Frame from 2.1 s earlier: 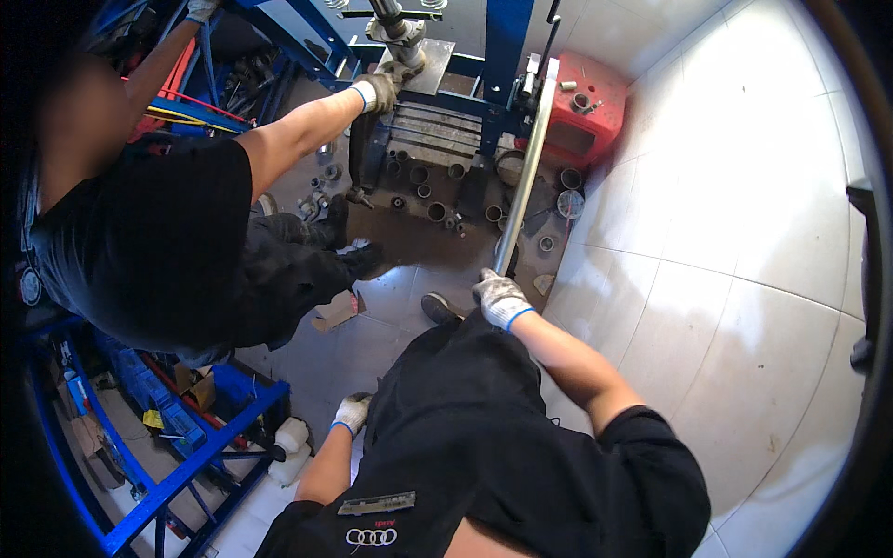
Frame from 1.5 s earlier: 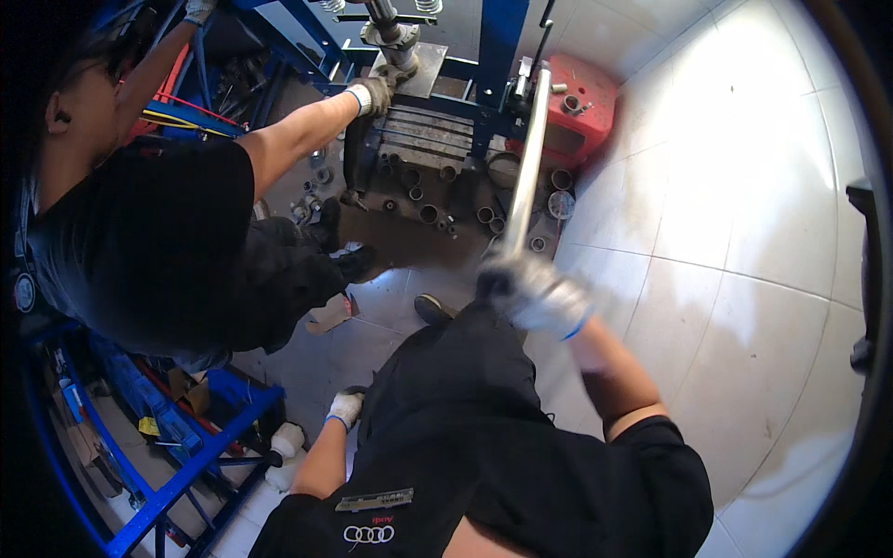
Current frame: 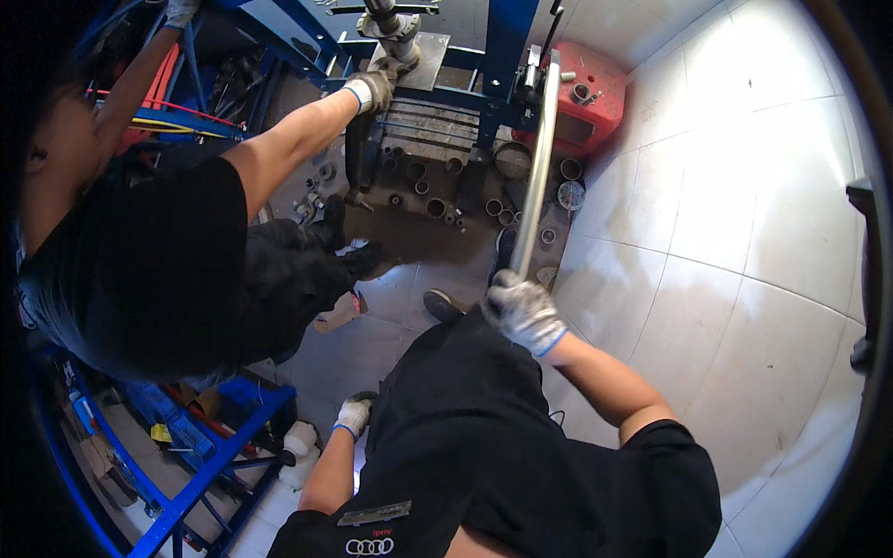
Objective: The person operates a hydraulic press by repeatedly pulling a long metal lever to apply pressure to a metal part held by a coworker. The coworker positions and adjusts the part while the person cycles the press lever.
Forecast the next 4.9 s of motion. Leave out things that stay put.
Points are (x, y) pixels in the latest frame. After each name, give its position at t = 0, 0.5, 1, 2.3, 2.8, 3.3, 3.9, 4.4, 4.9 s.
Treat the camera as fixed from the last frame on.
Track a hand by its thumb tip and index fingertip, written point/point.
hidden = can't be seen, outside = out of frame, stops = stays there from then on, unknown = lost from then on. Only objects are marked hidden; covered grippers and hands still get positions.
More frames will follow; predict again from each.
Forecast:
long silver metal lever pipe: (539, 174) (542, 170) (550, 178) (518, 211) (518, 209) (514, 196) (508, 198) stops
left hand: (369, 401)/(374, 397) (482, 295)/(482, 285) (557, 284)/(550, 285) (518, 302)/(498, 284) (521, 290)/(519, 286) (510, 297)/(493, 290) (496, 300)/(477, 289) (476, 285)/(487, 288) (486, 294)/(477, 291)
right hand: (490, 301)/(498, 298) (510, 291)/(504, 267) (541, 235)/(527, 230) (499, 203)/(499, 201) (517, 199)/(503, 185) (493, 205)/(495, 210) (487, 200)/(499, 208) (485, 206)/(474, 213) (482, 205)/(483, 217)

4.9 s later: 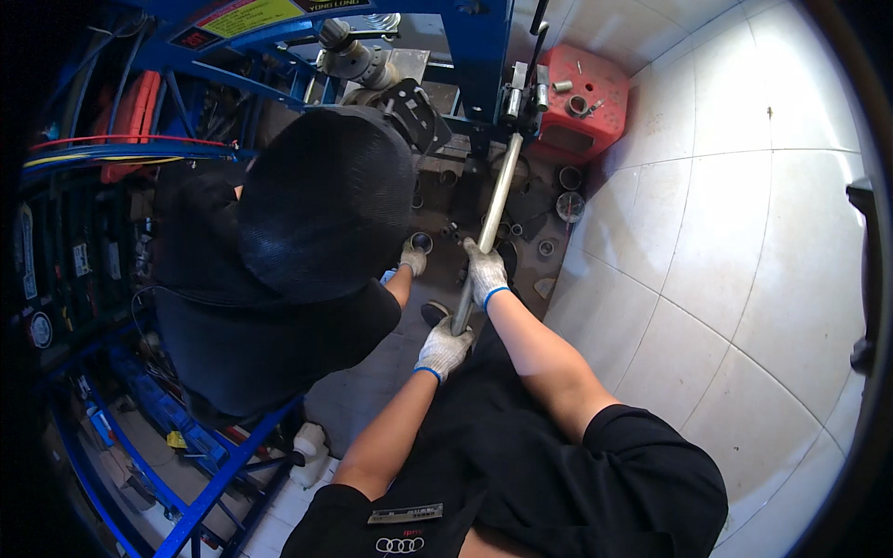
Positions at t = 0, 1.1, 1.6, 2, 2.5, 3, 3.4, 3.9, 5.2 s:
long silver metal lever pipe: (490, 230) (486, 235) (486, 235) (487, 227) (491, 229) (489, 239) (494, 244) (493, 241) (502, 244)
left hand: (470, 332)/(462, 326) (469, 331)/(466, 338) (471, 332)/(465, 333) (470, 333)/(465, 327) (477, 334)/(459, 322) (464, 329)/(475, 327) (479, 330)/(484, 334) (468, 321)/(485, 336) (487, 328)/(495, 335)
right hand: (467, 239)/(469, 249) (466, 245)/(468, 247) (464, 247)/(472, 249) (459, 252)/(477, 252) (466, 250)/(480, 255) (465, 243)/(472, 251) (470, 246)/(476, 259) (475, 248)/(472, 258) (486, 256)/(482, 263)

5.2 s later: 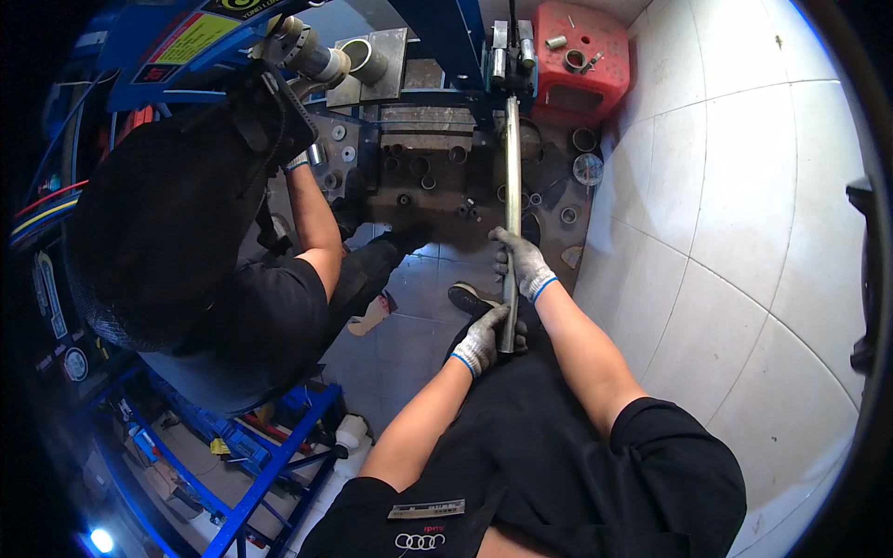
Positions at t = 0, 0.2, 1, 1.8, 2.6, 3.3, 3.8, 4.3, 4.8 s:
left hand: (507, 306)/(518, 313) (524, 315)/(512, 306) (510, 309)/(499, 323) (489, 304)/(509, 311) (510, 311)/(508, 317) (511, 315)/(508, 325) (508, 324)/(517, 323) (503, 322)/(483, 314) (497, 320)/(477, 309)
right hand: (497, 231)/(495, 238) (500, 236)/(521, 238) (491, 240)/(516, 244) (501, 235)/(496, 243) (493, 249)/(516, 234) (489, 248)/(513, 239) (507, 235)/(485, 247) (481, 244)/(483, 248) (476, 248)/(486, 249)

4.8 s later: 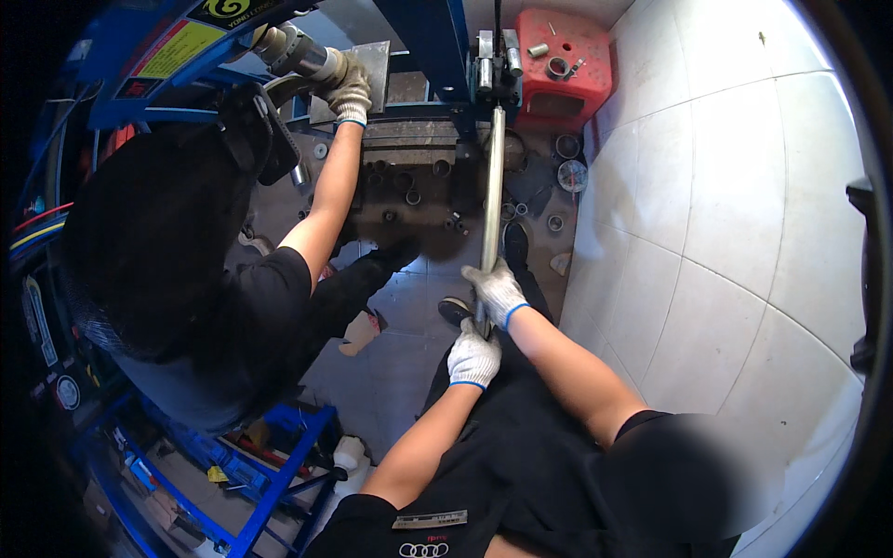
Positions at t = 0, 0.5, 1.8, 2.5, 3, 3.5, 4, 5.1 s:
long silver metal lever pipe: (493, 223) (499, 221) (503, 266) (526, 294) (500, 221) (460, 206) (507, 149) (482, 192)
left hand: (493, 333)/(472, 324) (507, 332)/(496, 325) (453, 338)/(452, 331) (400, 377)/(398, 371) (404, 387)/(403, 383) (398, 369)/(394, 357) (406, 400)/(422, 355) (475, 344)/(443, 323)
right hand: (467, 262)/(477, 263) (481, 262)/(486, 264) (481, 277)/(490, 285) (509, 311)/(511, 315) (477, 251)/(483, 256) (431, 240)/(434, 252) (499, 167)/(450, 202) (460, 271)/(477, 280)

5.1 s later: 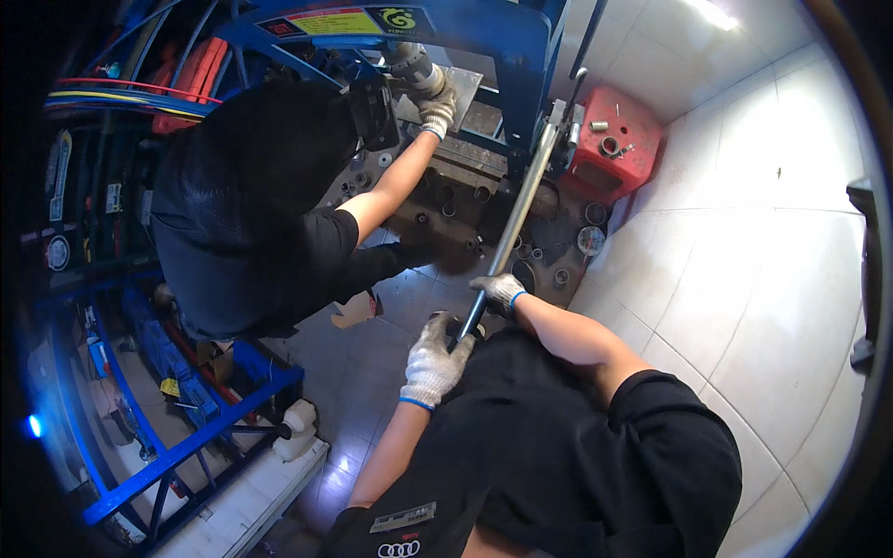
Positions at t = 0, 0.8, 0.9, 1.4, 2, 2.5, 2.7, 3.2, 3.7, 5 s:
long silver metal lever pipe: (513, 226) (502, 237) (502, 237) (509, 236) (515, 228) (520, 234) (500, 235) (511, 233) (512, 228) (527, 243)
left hand: (468, 338)/(448, 315) (399, 343)/(408, 331) (398, 344)/(408, 333) (417, 348)/(423, 338) (446, 364)/(441, 354) (409, 353)/(414, 347) (438, 360)/(434, 356) (436, 356)/(434, 353) (454, 341)/(448, 328) (485, 353)/(466, 327)
right hand: (472, 282)/(482, 295) (455, 282)/(455, 279) (459, 283)/(459, 281) (461, 301)/(466, 302) (471, 300)/(487, 307) (497, 277)/(476, 290) (452, 301)/(450, 305) (455, 320)/(462, 322) (457, 294)/(475, 305) (495, 262)/(499, 271)

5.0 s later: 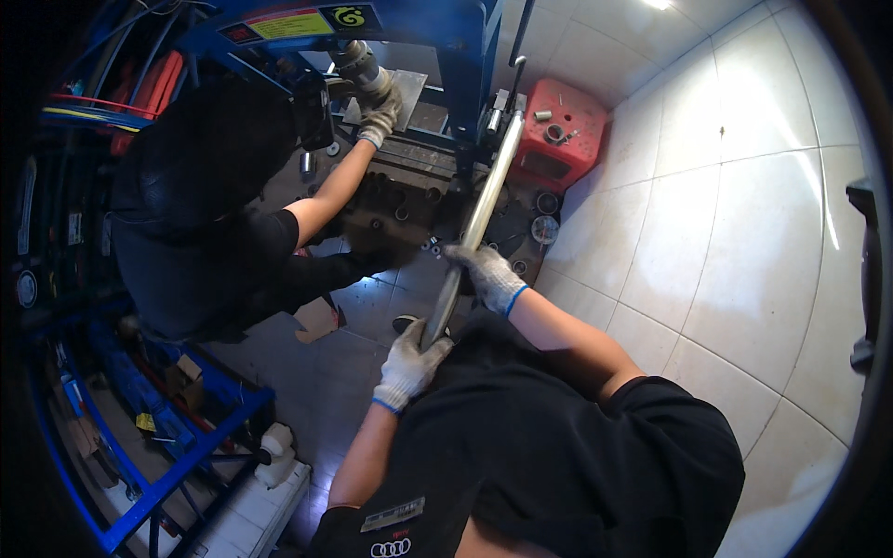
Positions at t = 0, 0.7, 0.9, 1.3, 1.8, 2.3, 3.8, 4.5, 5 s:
long silver metal lever pipe: (477, 226) (490, 221) (497, 211) (507, 226) (498, 232) (499, 221) (496, 221) (501, 230) (491, 225)
left hand: (448, 338)/(426, 316) (473, 330)/(457, 328) (485, 326)/(470, 326) (507, 351)/(509, 339) (484, 342)/(481, 343) (475, 343)/(478, 337) (475, 346)/(469, 345) (489, 375)/(471, 361) (464, 333)/(458, 330)
right hand: (448, 248)/(453, 258) (455, 278)/(469, 277) (462, 268)/(473, 282) (478, 297)/(480, 280) (459, 308)/(467, 315) (452, 315)/(463, 314) (451, 312)/(462, 315) (459, 327)/(464, 318) (451, 312)/(461, 310)

